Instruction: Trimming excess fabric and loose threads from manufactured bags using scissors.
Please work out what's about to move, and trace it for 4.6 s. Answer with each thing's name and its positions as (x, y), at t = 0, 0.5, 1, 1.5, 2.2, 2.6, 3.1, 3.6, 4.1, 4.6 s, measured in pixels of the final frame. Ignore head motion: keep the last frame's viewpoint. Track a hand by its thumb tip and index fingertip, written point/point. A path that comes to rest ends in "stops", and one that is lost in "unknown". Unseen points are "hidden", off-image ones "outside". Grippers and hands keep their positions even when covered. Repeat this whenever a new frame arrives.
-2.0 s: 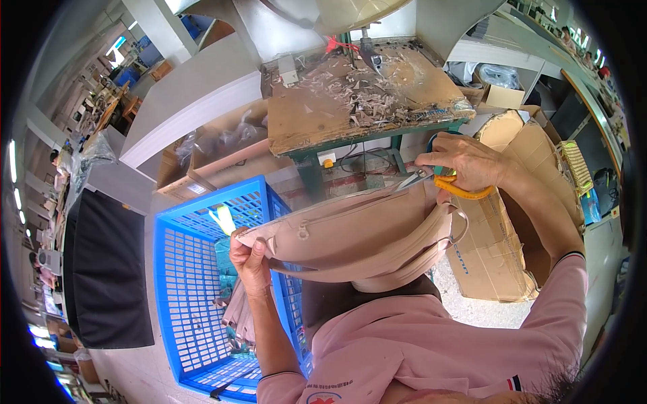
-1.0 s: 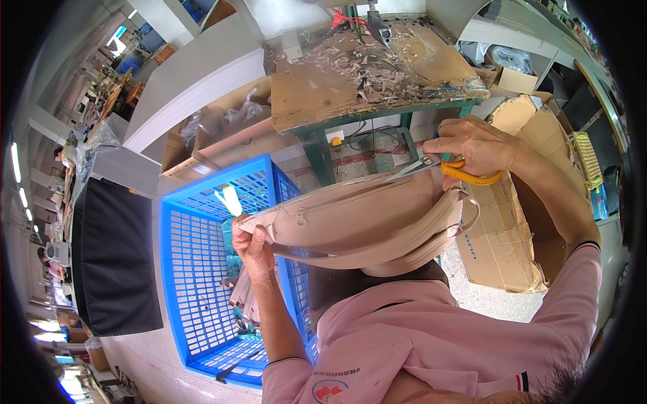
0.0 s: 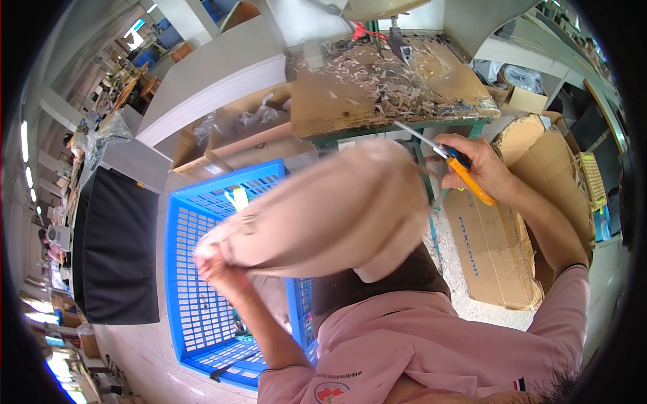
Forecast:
yellow-handled scissors: (450, 160) (346, 222) (412, 226) (457, 184) (475, 137) (472, 125) (467, 112) (469, 115) (451, 133) (428, 93)
pale pink backpack: (323, 214) (313, 248) (336, 242) (359, 179) (387, 150) (384, 149) (380, 142) (381, 144) (335, 140) (318, 138)
left hand: (215, 254)/(206, 248) (363, 266)/(351, 262) (273, 191)/(259, 175) (299, 118)/(293, 105) (333, 75)/(323, 71) (325, 77)/(315, 70) (323, 74)/(313, 68) (326, 73)/(315, 68) (250, 98)/(240, 97) (229, 101)/(222, 105)
right hand: (441, 195)/(435, 152) (343, 255)/(334, 211) (407, 252)/(387, 215) (435, 207)/(439, 171) (456, 157)/(458, 136) (455, 147)/(454, 126) (452, 133)/(449, 113) (455, 133)/(452, 117) (430, 148)/(440, 123) (413, 103)/(416, 95)

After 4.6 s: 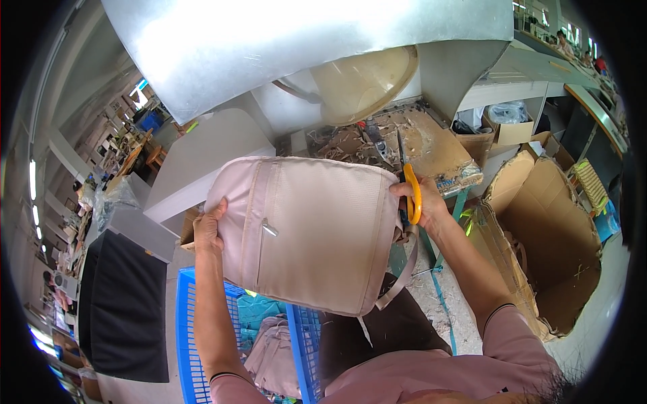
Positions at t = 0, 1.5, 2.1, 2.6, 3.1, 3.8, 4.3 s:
yellow-handled scissors: (407, 176) (259, 236) (411, 273) (447, 258) (445, 207) (446, 176) (437, 171)
pale pink backpack: (308, 234) (298, 298) (322, 261) (350, 251) (346, 238) (355, 228) (352, 228)
left hand: (226, 201)/(221, 201) (365, 280)/(365, 265) (295, 201)/(293, 196) (303, 177)/(300, 177) (261, 171)/(256, 172) (270, 169)/(263, 170) (262, 183)/(256, 185)
right hand: (393, 190)/(397, 179) (286, 240)/(265, 211) (392, 286)/(400, 263) (428, 274)/(435, 250) (428, 223)/(435, 201) (431, 194)/(435, 174) (423, 191)/(427, 168)

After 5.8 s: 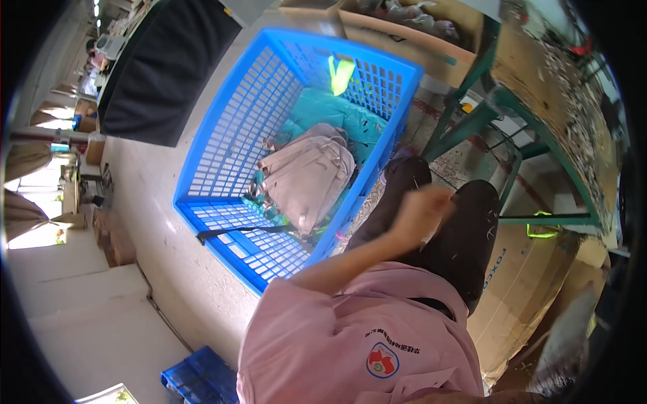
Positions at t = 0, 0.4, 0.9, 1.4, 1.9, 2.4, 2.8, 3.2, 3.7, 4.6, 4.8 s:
yellow-handled scissors: hidden (524, 294) hidden hidden hidden (471, 212) (455, 171) (475, 159) (441, 194) (410, 213) (404, 211)
pale pink backpack: (306, 180) (306, 180) (301, 180) (295, 183) (299, 166) (244, 133) (372, 221) (373, 189) (362, 208) (346, 210) (342, 209)
left hand: (445, 215)/(446, 209) (321, 193)/(320, 194) (345, 176)/(344, 171) (302, 187)/(300, 188) (305, 173)/(304, 168) (254, 182)/(243, 180) (349, 267)/(352, 247) (320, 280)/(330, 264) (352, 169)/(346, 78) (327, 146)/(311, 134) (322, 147)/(304, 134)

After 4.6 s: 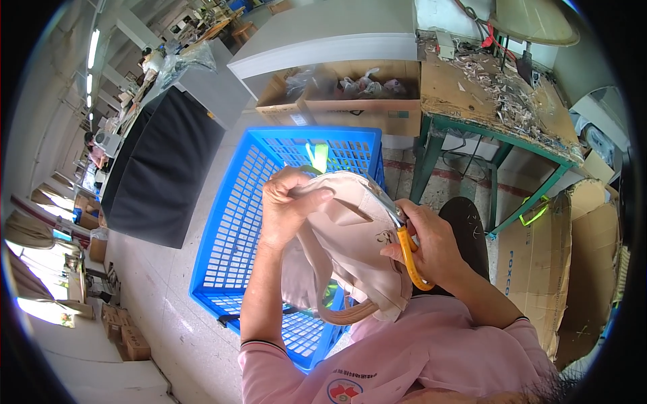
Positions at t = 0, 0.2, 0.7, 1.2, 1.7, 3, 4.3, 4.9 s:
yellow-handled scissors: (400, 228) (397, 230) (431, 217) (469, 194) (441, 194) (477, 227) (479, 232) (474, 223)
pale pink backpack: (354, 242) (350, 244) (314, 227) (337, 230) (393, 244) (403, 254) stops
left hand: (329, 197)/(316, 192) (326, 200)/(312, 193) (247, 179)/(241, 183) (217, 200)/(223, 209) (408, 223)/(402, 196) (418, 219)/(414, 213) (427, 230)/(410, 205) (434, 234)/(419, 200)
right hand: (383, 254)/(400, 208) (378, 252)/(393, 210) (410, 244)/(419, 200) (444, 219)/(450, 179) (427, 229)/(417, 185) (470, 251)/(482, 218) (472, 248)/(481, 220) (461, 251)/(465, 214)

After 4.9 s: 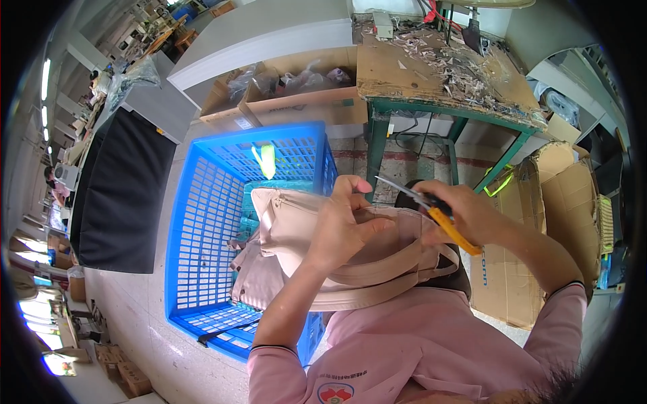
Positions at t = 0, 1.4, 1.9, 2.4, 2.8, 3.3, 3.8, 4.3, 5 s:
yellow-handled scissors: (431, 207) (412, 209) (406, 214) (385, 217) (367, 219) (358, 222) (347, 221) (409, 168) (427, 191)
pale pink backpack: (354, 250) (338, 251) (334, 257) (333, 260) (331, 262) (326, 262) (327, 262) (341, 251) (351, 249)
left hand: (388, 225)/(365, 192) (264, 228)/(245, 220) (263, 239)/(243, 231) (266, 250)/(242, 243) (271, 253)/(249, 243) (276, 250)/(251, 244) (278, 250)/(255, 241) (271, 244)/(249, 235) (265, 237)/(247, 229)
right hand: (420, 239)/(419, 199) (413, 245)/(414, 201) (411, 246)/(409, 207) (390, 255)/(390, 212) (376, 258)/(367, 211) (369, 254)/(359, 212) (355, 252)/(352, 214) (410, 195)/(398, 166) (430, 218)/(422, 181)

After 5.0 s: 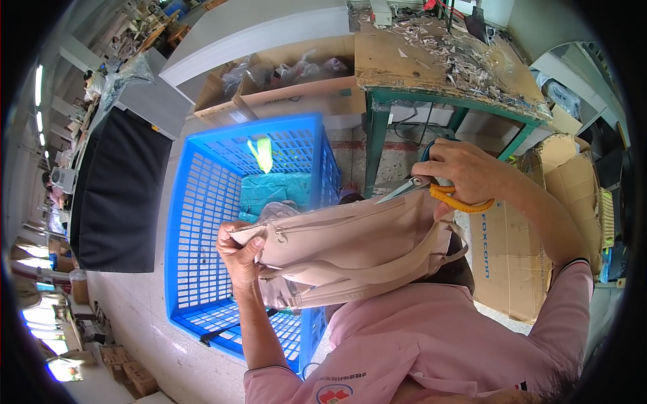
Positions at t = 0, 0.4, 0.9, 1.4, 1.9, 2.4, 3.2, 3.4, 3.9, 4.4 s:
yellow-handled scissors: (431, 186) (429, 191) (424, 193) (414, 195) (427, 158) (443, 176) (496, 96) (491, 96) (488, 92) (498, 105)
pale pink backpack: (352, 247) (348, 250) (345, 251) (343, 250) (345, 247) (352, 241) (359, 93) (370, 71) (380, 54) (391, 53)
left hand: (262, 238)/(243, 229) (261, 237)/(244, 229) (260, 241)/(242, 232) (265, 241)/(246, 232) (265, 240)/(245, 232) (265, 225)/(247, 218) (254, 15)/(238, 13) outside outside outside
right hand: (435, 214)/(426, 175) (434, 219)/(431, 184) (426, 217)/(423, 182) (419, 219)/(412, 185) (420, 186)/(412, 159) (432, 205)/(427, 169) (473, 99)/(481, 88) (472, 91)/(480, 87) (471, 82)/(472, 79) (482, 95)/(485, 93)

